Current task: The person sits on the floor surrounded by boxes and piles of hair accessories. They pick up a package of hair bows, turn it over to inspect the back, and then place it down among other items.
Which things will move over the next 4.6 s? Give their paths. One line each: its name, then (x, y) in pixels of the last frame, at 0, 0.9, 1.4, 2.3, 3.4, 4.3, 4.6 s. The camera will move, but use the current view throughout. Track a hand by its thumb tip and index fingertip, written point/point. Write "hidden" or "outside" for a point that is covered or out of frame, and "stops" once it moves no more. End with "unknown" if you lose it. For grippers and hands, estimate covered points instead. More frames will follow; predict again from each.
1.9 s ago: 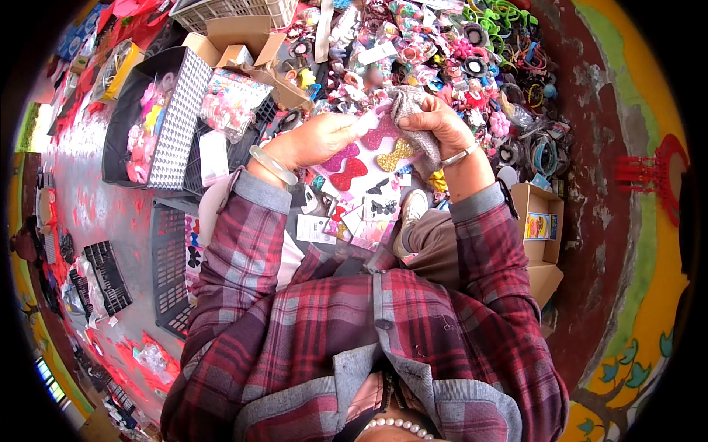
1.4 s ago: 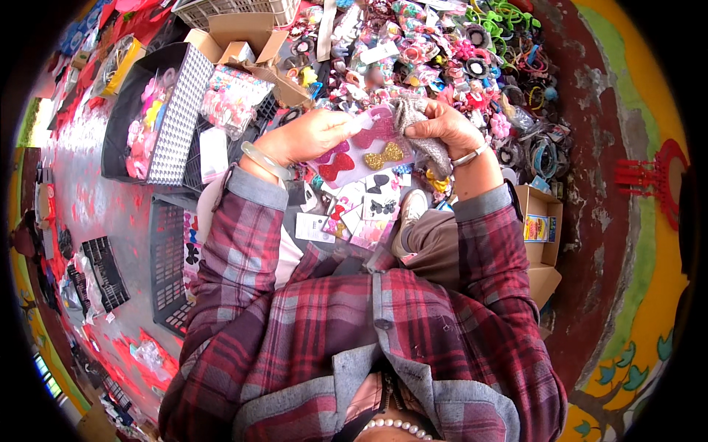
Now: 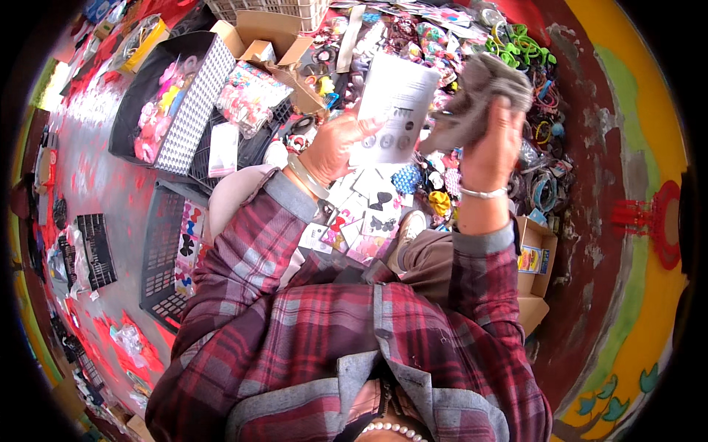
package of four neatly arranged glitter bows: (394, 110) (385, 122) (386, 95) (388, 92) (385, 112) (354, 107) (347, 101)
grey-brown wiping cloth: (476, 99) (415, 84) (366, 110) (364, 112) (417, 126) (403, 131) (402, 133)
left hand: (380, 132)/(390, 108) (353, 90)/(395, 89) (326, 83)/(376, 84) (326, 83)/(377, 84) (371, 111)/(384, 101) (328, 74)/(346, 77) (318, 81)/(335, 78)
right hand: (499, 97)/(503, 73) (395, 105)/(403, 88) (355, 147)/(360, 134) (359, 150)/(351, 128) (422, 100)/(417, 91) (396, 122)/(390, 113) (394, 125)/(388, 113)

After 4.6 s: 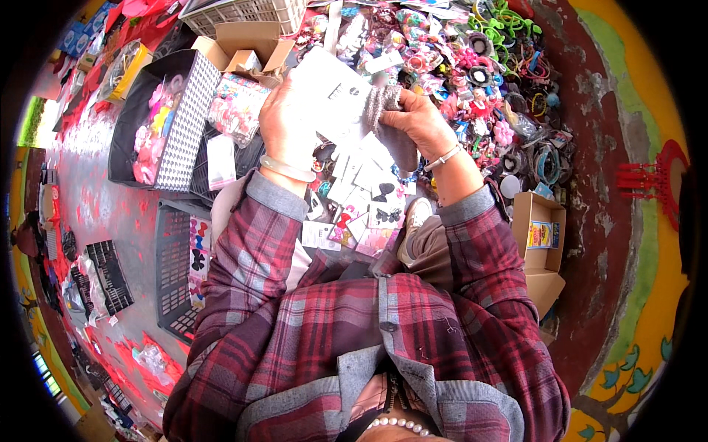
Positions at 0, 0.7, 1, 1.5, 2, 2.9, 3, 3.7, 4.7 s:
package of four neatly arranged glitter bows: (330, 97) (332, 93) (323, 77) (297, 78) (354, 106) (394, 79) (391, 78) (386, 85) (381, 92)
grey-brown wiping cloth: (389, 122) (399, 115) (393, 93) (398, 122) (427, 98) (411, 148) (410, 147) (410, 152) (390, 149)
left hand: (297, 82)/(314, 77) (280, 72)/(302, 66) (283, 73)/(323, 74) (290, 72)/(307, 70) (327, 79)/(353, 70) (368, 106)/(376, 94) (365, 105)/(373, 93) (350, 99)/(363, 97) (333, 87)/(347, 107)
right hand: (380, 114)/(373, 103) (393, 110)/(384, 90) (392, 105)/(381, 90) (407, 109)/(401, 94) (441, 74)/(433, 64) (419, 83)/(417, 72) (423, 81)/(418, 72) (416, 81)/(408, 86) (403, 100)/(392, 100)

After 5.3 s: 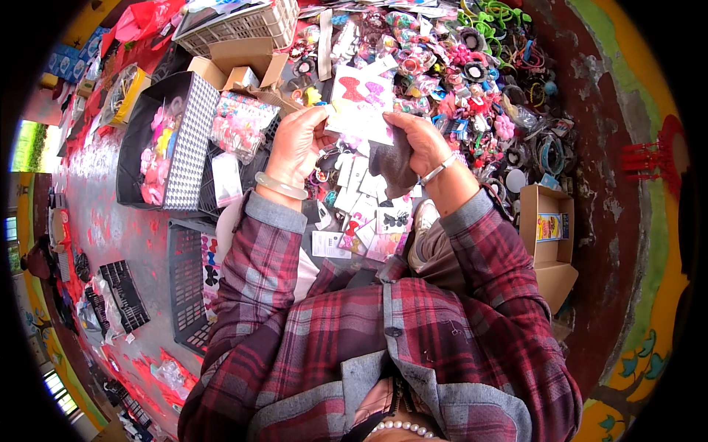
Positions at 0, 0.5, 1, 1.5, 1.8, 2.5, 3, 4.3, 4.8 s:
package of four neatly arranged glitter bows: (362, 105) (361, 108) (368, 102) (364, 109) (358, 123) (353, 121) (361, 118) (369, 108) (370, 106)
grey-brown wiping cloth: (393, 164) (394, 164) (396, 160) (406, 159) (406, 168) (403, 164) (396, 173) (393, 165) (392, 165)
left hand: (323, 105)/(333, 107) (328, 113)/(336, 115) (331, 119)/(342, 121) (334, 109)/(343, 111) (330, 110)/(337, 110) (342, 116)/(349, 113) (349, 117)/(358, 115) (356, 125)/(362, 121) (359, 126)/(362, 123)
right hand: (387, 114)/(378, 118) (387, 113)/(386, 119) (392, 108)/(392, 116) (390, 115)/(387, 118) (384, 127)/(382, 132) (381, 123)/(377, 129) (376, 123)/(371, 122) (382, 113)/(376, 115) (376, 128)/(374, 121)

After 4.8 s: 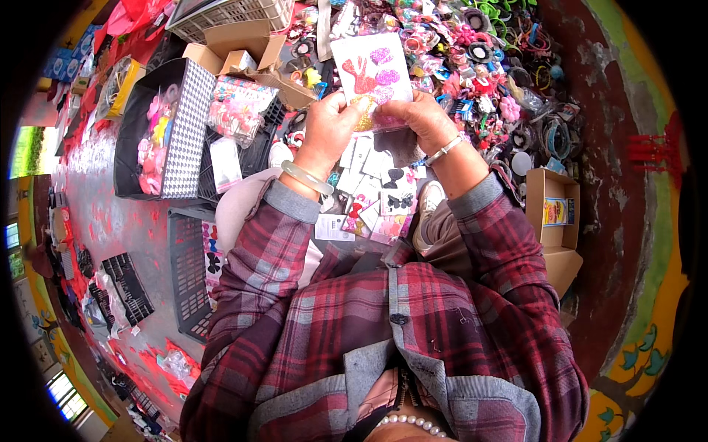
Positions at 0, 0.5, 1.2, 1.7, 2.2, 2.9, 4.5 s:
package of four neatly arranged glitter bows: (373, 83) (372, 82) (377, 87) (371, 86) (385, 66) (369, 69) (212, 300)
grey-brown wiping cloth: (397, 145) (395, 142) (416, 131) (405, 138) (406, 123) (395, 129) (428, 174)
left hand: (362, 104)/(365, 101) (355, 100)/(363, 95) (357, 96)/(367, 94) (349, 95)/(358, 92) (341, 89)/(352, 87) (328, 87)/(334, 85) (216, 315)/(215, 316)
right hand: (380, 106)/(378, 99) (388, 99)/(381, 101) (402, 87)/(395, 83) (393, 89)/(387, 89) (403, 78)/(397, 76) (398, 77)/(390, 83) (423, 136)/(416, 145)

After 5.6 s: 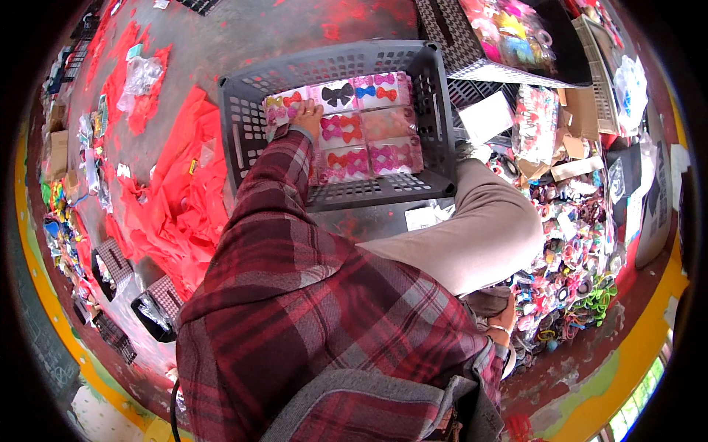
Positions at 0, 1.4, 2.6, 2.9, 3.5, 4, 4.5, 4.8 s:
grey-brown wiping cloth: (488, 302) (512, 374) (555, 384) (564, 416) (578, 392) (575, 383) (578, 380) (571, 365)
package of jumbled glitter bows: hidden (513, 251) (566, 280) (584, 335) (582, 310) (584, 300) (580, 297) (588, 293)
left hand: (313, 118)/(321, 106) (528, 233)/(522, 235) (564, 268)/(566, 267) (573, 336)/(576, 348) (598, 302)/(592, 297) (593, 297)/(593, 296) (598, 289)/(598, 291) (602, 273)/(601, 275)
right hand: (512, 293)/(504, 288) (502, 341)/(500, 341) (545, 344)/(530, 343) (561, 361)/(560, 339) (565, 331)/(564, 325) (560, 325)/(556, 324) (558, 322)/(555, 320) (556, 317)/(554, 308)

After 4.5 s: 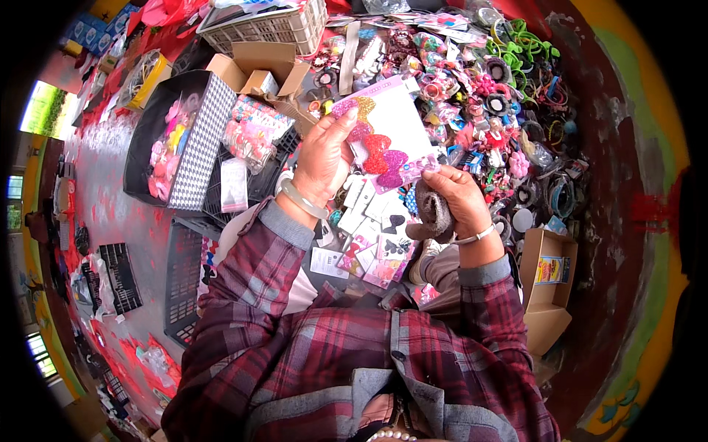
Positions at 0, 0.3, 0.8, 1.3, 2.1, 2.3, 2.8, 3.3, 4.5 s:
grey-brown wiping cloth: (431, 212) (423, 207) (383, 185) (383, 185) (383, 185) (383, 185) (383, 185) (383, 185) hidden
package of jumbled glitter bows: (385, 133) (368, 125) (369, 127) (405, 154) (408, 157) (408, 156) (407, 162) (407, 153) (400, 172)
left hand: (347, 112)/(360, 107) (330, 104)/(344, 99) (335, 106)/(343, 94) (372, 125)/(381, 119) (365, 119)/(374, 119) (367, 121)/(375, 119) (372, 126)/(377, 125) (397, 147)/(399, 147) (400, 153)/(410, 143)
right hand: (428, 172)/(422, 177) (442, 162)/(430, 162) (429, 165)/(422, 158) (434, 165)/(427, 161) (433, 166)/(430, 165) (433, 166)/(430, 166) (429, 168)/(420, 162) (406, 176)/(413, 143) (426, 156)/(422, 144)

